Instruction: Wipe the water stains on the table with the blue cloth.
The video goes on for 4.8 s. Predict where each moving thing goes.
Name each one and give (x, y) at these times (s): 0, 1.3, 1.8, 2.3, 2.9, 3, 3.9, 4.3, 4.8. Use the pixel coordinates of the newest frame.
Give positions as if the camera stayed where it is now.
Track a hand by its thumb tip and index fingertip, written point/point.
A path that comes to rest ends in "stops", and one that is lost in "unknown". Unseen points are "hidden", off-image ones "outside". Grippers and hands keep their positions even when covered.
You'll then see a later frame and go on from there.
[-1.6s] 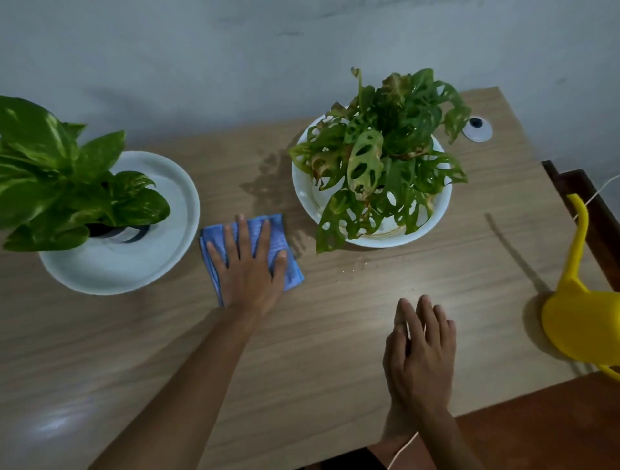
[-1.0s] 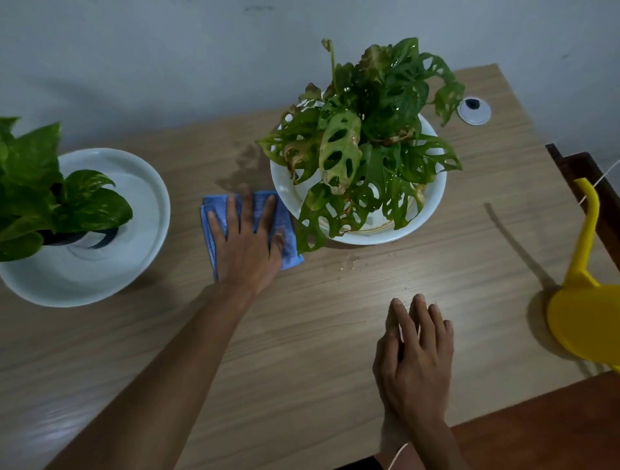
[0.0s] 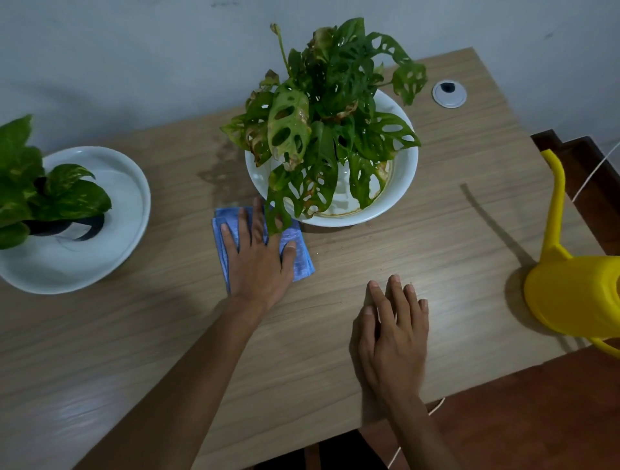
blue cloth: (263, 246) (317, 271) (348, 267) (356, 265) (359, 261) (367, 261) (451, 218) (462, 157) (442, 133)
left hand: (290, 240)/(276, 210) (351, 260)/(327, 226) (383, 257)/(357, 225) (360, 265)/(331, 238) (281, 253)/(260, 232) (280, 253)/(259, 232) (279, 232)/(243, 209) stops
right hand: (374, 310)/(379, 283) (405, 314)/(394, 289) (438, 325)/(424, 298) (408, 283)/(422, 259) (328, 250)/(366, 224) (336, 248)/(377, 222) (422, 199)/(466, 184) (438, 136)/(480, 125) (419, 116)/(434, 94)

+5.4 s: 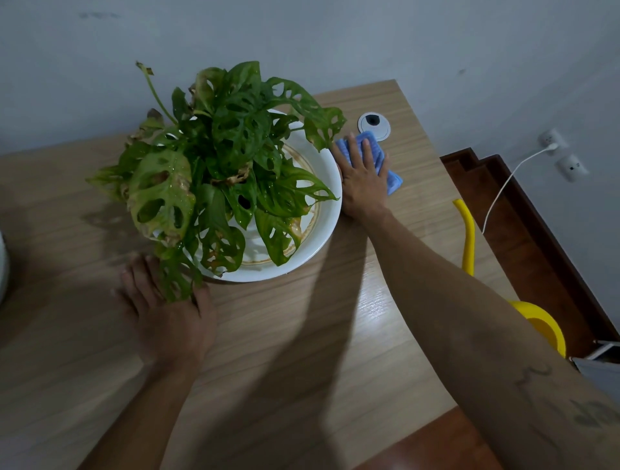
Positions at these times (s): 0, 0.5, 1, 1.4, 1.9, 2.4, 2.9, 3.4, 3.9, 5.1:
blue cloth: (364, 169) (365, 191) (364, 230) (347, 273) (269, 333) (235, 357) (291, 333) (146, 293) (113, 250) outside
left hand: (192, 284)/(146, 262) (192, 285)/(146, 260) (189, 284)/(141, 261) (188, 285)/(142, 260) (124, 353)/(107, 320) (66, 409)/(17, 374) (70, 409)/(24, 372) (73, 407)/(26, 369) (44, 427)/(19, 380) outside
right hand: (324, 177)/(334, 143) (327, 197)/(341, 162) (339, 220)/(342, 195) (325, 262)/(334, 235) (242, 328)/(256, 292) (203, 357)/(211, 317) (263, 326)/(277, 292) (115, 305)/(121, 267) (72, 260)/(82, 222) outside

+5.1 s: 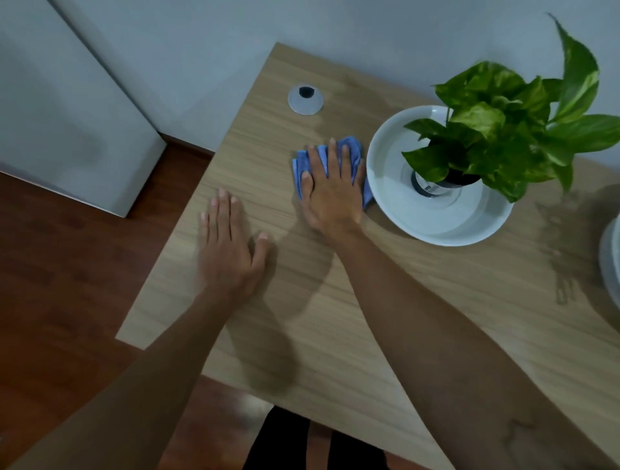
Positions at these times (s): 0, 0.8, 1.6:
blue cloth: (331, 176) (293, 245) (286, 282)
left hand: (260, 233)/(230, 198) (229, 221)/(224, 204) (329, 275)/(312, 234)
right hand: (310, 173)/(318, 147) (271, 261)/(264, 229) (422, 318)/(439, 286)

